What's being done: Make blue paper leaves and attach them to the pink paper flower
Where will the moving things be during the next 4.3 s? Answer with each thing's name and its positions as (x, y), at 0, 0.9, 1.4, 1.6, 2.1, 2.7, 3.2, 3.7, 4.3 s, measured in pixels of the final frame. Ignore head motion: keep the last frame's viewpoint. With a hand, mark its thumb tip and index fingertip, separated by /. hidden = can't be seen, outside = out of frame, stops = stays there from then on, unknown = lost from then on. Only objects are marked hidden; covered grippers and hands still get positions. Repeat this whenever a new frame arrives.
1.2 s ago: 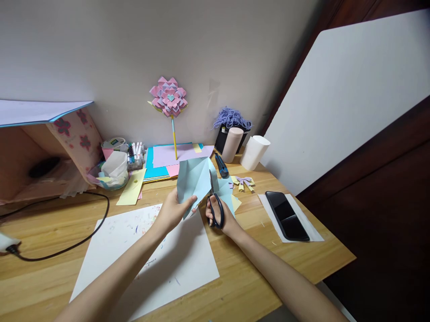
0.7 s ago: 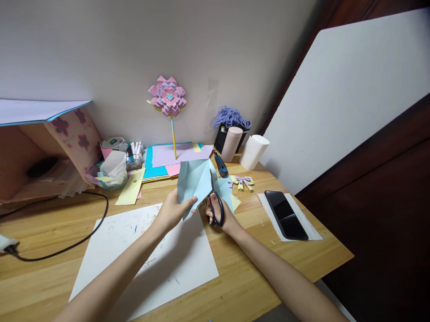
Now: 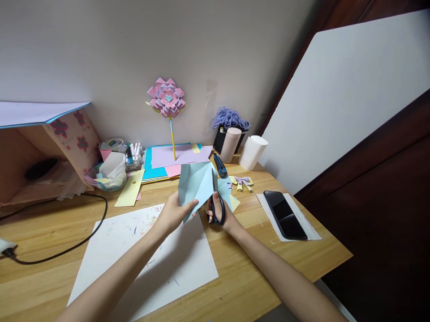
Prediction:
black-handled scissors: (216, 199) (216, 196) (218, 196) (218, 196) (219, 195) (219, 194) (234, 185) (220, 195) (227, 194)
creased light blue paper leaf: (196, 186) (197, 186) (198, 188) (199, 188) (200, 189) (199, 189) (188, 185) (177, 205) (193, 183)
triangular light blue paper offcut: hidden hidden hidden hidden hidden hidden (216, 184) (201, 190) hidden
left hand: (200, 200)/(195, 200) (200, 202)/(196, 202) (200, 203)/(197, 204) (201, 203)/(197, 204) (200, 205)/(197, 205) (201, 205)/(197, 205) (172, 195)/(166, 199) (158, 210)/(159, 201) (201, 205)/(202, 208)
right hand: (214, 191)/(208, 204) (213, 190)/(210, 203) (215, 189)/(212, 206) (216, 189)/(212, 206) (216, 188)/(213, 205) (217, 187)/(213, 204) (224, 179)/(222, 186) (204, 204)/(206, 207) (206, 196)/(218, 196)

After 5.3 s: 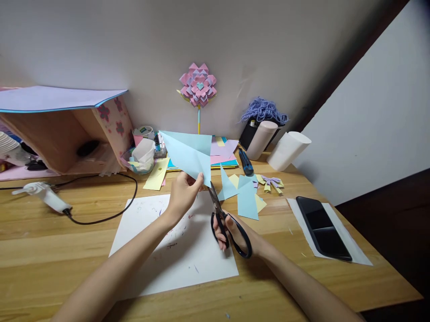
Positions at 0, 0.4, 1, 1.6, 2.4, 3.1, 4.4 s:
black-handled scissors: (221, 216) (221, 215) (221, 213) (221, 213) (221, 213) (220, 213) (213, 203)
left hand: (204, 174)/(201, 185) (207, 176)/(204, 188) (207, 176)/(204, 186) (208, 177)/(204, 186) (207, 176)/(204, 184) (200, 171)/(197, 175) (196, 171)/(193, 178)
right hand: (229, 217)/(216, 228) (228, 215)/(216, 227) (229, 215)/(216, 226) (229, 215)/(216, 226) (221, 218)/(218, 224) (219, 217)/(219, 224) (214, 200)/(210, 213)

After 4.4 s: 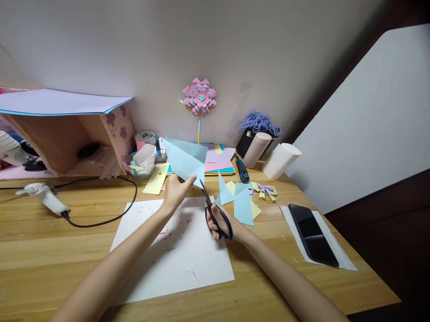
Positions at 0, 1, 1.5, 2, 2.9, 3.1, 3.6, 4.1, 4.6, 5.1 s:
creased light blue paper leaf: (187, 159) (189, 159) (191, 160) (194, 163) (197, 168) (197, 168) (198, 169) (198, 170) stops
left hand: (196, 177)/(193, 183) (197, 176)/(193, 183) (200, 179)/(195, 186) (203, 181)/(199, 186) (205, 184)/(201, 187) (205, 184)/(200, 188) (208, 186)/(203, 187) (201, 178)/(198, 178) (203, 182)/(201, 181) (204, 182)/(201, 181)

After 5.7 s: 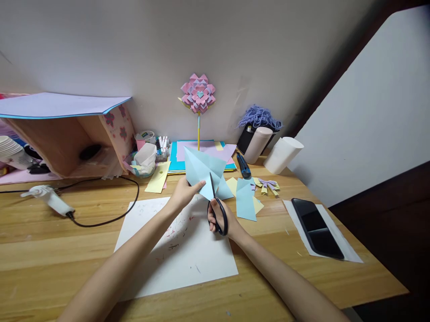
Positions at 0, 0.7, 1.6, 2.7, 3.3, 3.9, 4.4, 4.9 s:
right hand: (212, 198)/(210, 210) (213, 198)/(211, 211) (213, 198)/(211, 208) (223, 196)/(211, 211) (223, 196)/(212, 210) (221, 197)/(212, 211) (217, 198)/(212, 210) (217, 198)/(213, 210)

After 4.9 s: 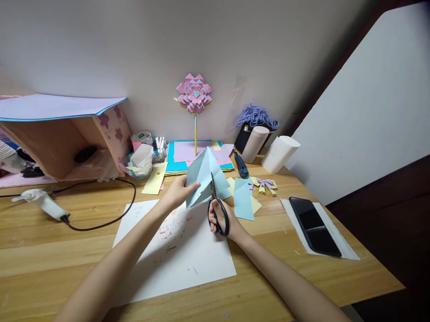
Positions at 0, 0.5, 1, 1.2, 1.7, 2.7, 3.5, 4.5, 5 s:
creased light blue paper leaf: (203, 175) (204, 177) (204, 177) (203, 178) (204, 179) (205, 183) (206, 184) (208, 187) (208, 189)
left hand: (202, 183)/(199, 185) (204, 186)/(202, 187) (204, 186)/(202, 187) (204, 187)/(202, 186) (205, 189)/(204, 188) (206, 191)/(204, 190) (208, 193)/(204, 194) (210, 197)/(205, 200) (212, 199)/(207, 201)
right hand: (214, 199)/(211, 210) (216, 197)/(211, 210) (214, 197)/(211, 209) (217, 197)/(211, 210) (217, 197)/(212, 209) (216, 196)/(212, 207) (218, 194)/(213, 207) (223, 191)/(216, 208) (223, 191)/(217, 208)

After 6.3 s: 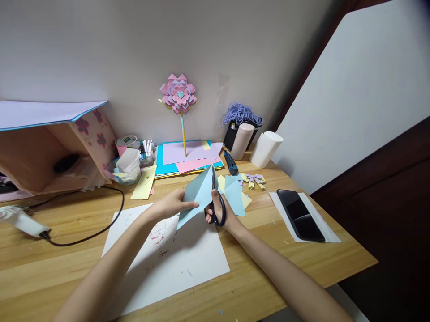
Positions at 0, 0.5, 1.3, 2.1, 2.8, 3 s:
black-handled scissors: (215, 194) (216, 193) (211, 196) (208, 199) (243, 176) (241, 177)
creased light blue paper leaf: (198, 192) (198, 193) (185, 179) (185, 179) (148, 211) (148, 211)
narrow light blue paper offcut: hidden hidden (202, 186) (200, 190) (200, 190) (207, 199)
left hand: (200, 205)/(199, 206) (200, 205)/(199, 208) (191, 185)/(188, 187) (194, 187)/(191, 187) (183, 190)/(179, 188) (210, 191)/(200, 184)
right hand: (214, 190)/(209, 207) (214, 189)/(210, 205) (216, 191)/(205, 204) (211, 194)/(202, 207) (241, 176)/(244, 182) (241, 179)/(244, 183)

